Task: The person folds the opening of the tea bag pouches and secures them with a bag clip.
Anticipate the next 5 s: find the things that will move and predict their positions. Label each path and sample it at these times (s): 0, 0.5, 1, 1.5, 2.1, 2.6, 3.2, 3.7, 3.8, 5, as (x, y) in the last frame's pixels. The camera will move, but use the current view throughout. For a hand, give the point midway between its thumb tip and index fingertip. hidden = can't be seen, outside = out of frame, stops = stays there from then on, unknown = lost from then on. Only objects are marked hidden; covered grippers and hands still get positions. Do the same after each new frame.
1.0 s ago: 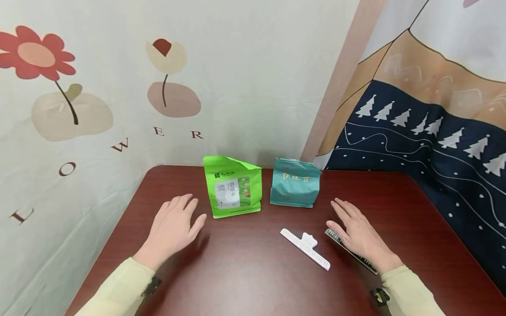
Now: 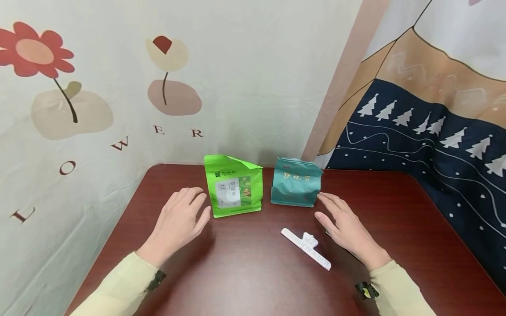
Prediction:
left hand: (196, 204) (200, 201) (202, 195) (207, 185) (214, 174) (218, 166) (223, 164) (225, 163) (225, 163) (237, 168)
right hand: (311, 206) (303, 201) (293, 197) (279, 194) (269, 189) (261, 185) (254, 177) stops

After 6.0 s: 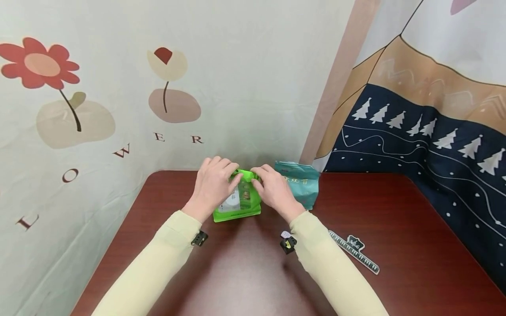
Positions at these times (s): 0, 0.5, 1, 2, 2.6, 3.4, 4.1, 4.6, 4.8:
pale lilac bag clip: (286, 235) (286, 235) (286, 235) (286, 235) (286, 235) (286, 235) (286, 235) (298, 241) (297, 240)
right hand: (244, 175) (244, 176) (244, 174) (265, 181) (276, 194) (288, 216) (297, 235) (299, 239) (301, 242)

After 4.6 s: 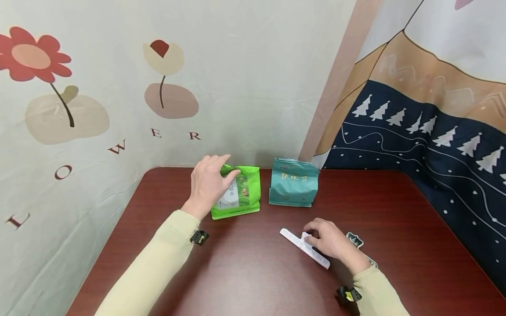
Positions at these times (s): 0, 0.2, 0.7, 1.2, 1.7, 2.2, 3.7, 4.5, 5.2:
pale lilac bag clip: (305, 247) (303, 245) (302, 247) (302, 242) (295, 232) (288, 223) (266, 194) (270, 178) (270, 171)
right hand: (298, 236) (300, 240) (302, 242) (298, 234) (292, 227) (287, 222) (275, 196) (269, 180) (267, 174)

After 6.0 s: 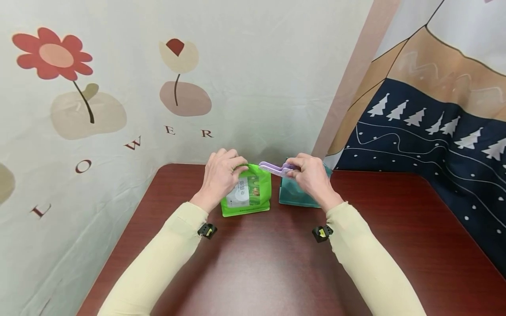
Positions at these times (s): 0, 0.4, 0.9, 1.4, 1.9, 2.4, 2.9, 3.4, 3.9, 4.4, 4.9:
pale lilac bag clip: (283, 171) (283, 171) (283, 172) (280, 170) (278, 171) (277, 171) (277, 172) (271, 171) (267, 171) stops
left hand: (241, 167) (241, 167) (245, 169) (245, 168) (244, 168) (238, 164) (236, 162) (237, 163) (235, 160) (234, 159) (230, 159)
right hand: (278, 171) (277, 172) (277, 172) (275, 170) (273, 170) (272, 170) (271, 171) (266, 169) (263, 169) stops

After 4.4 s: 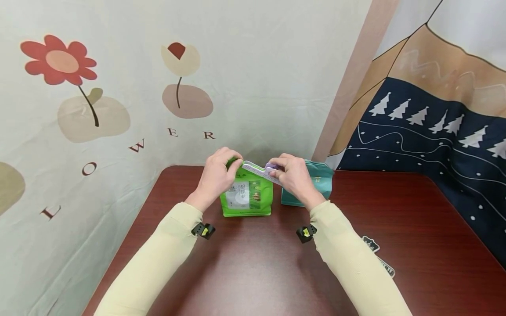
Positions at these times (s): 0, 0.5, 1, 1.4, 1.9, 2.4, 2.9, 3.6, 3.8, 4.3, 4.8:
pale lilac bag clip: (266, 171) (265, 171) (263, 170) (261, 170) (257, 169) (254, 167) stops
right hand: (261, 170) (262, 169) (260, 168) (258, 167) (254, 166) stops

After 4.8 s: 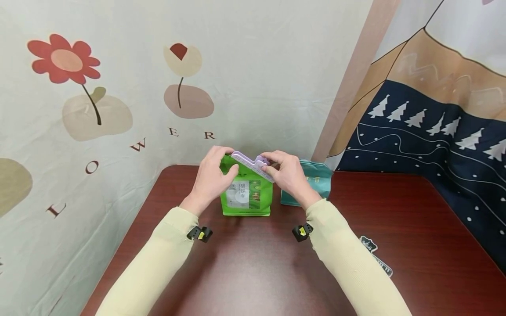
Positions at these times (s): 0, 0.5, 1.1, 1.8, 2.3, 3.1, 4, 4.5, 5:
left hand: (229, 159) (230, 157) (242, 160) (260, 170) (281, 176) (294, 174) (303, 169) (308, 167) (308, 168)
right hand: (253, 163) (268, 165) (290, 169) (310, 176) (319, 172) stops

